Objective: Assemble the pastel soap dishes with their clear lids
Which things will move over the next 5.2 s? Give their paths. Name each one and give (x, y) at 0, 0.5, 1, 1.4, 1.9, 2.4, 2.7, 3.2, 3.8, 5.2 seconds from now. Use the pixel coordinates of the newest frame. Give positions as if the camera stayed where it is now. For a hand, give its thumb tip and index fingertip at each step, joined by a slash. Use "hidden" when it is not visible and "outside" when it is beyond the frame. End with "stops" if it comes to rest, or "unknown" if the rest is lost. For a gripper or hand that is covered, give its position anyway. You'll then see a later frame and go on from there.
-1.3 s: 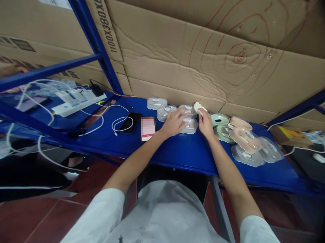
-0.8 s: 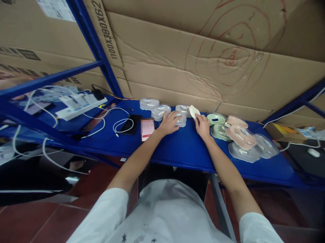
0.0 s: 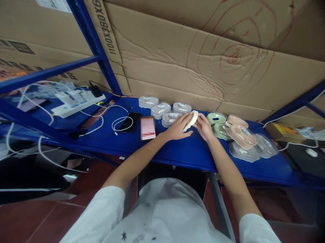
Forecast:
cream soap dish base: (191, 121) (194, 135) (182, 138) (180, 139) hidden hidden hidden hidden hidden hidden
green soap dish tray: (217, 118) (215, 118) (189, 130) (186, 132) (181, 135) (182, 137) (182, 138) (184, 142) (185, 142) (195, 122)
clear soap dish lid: hidden hidden (213, 117) (213, 117) (213, 117) (210, 118) (194, 124) (184, 138) (185, 139) (196, 119)
left hand: (191, 131)/(194, 114) (189, 142)/(196, 134) (180, 147)/(182, 138) (174, 143)/(178, 135) (175, 144)/(179, 140) (175, 144)/(179, 140) (176, 145)/(179, 142) (178, 148)/(183, 135) (177, 148)/(183, 141) (176, 138)/(178, 137)
right hand: (196, 116)/(192, 117) (204, 122)/(206, 116) (187, 129)/(185, 121) (193, 141)/(189, 134) (187, 145)/(181, 141) (197, 120)/(203, 114) (195, 129)/(197, 121) (190, 146)/(191, 137) (191, 151)/(189, 140) unknown

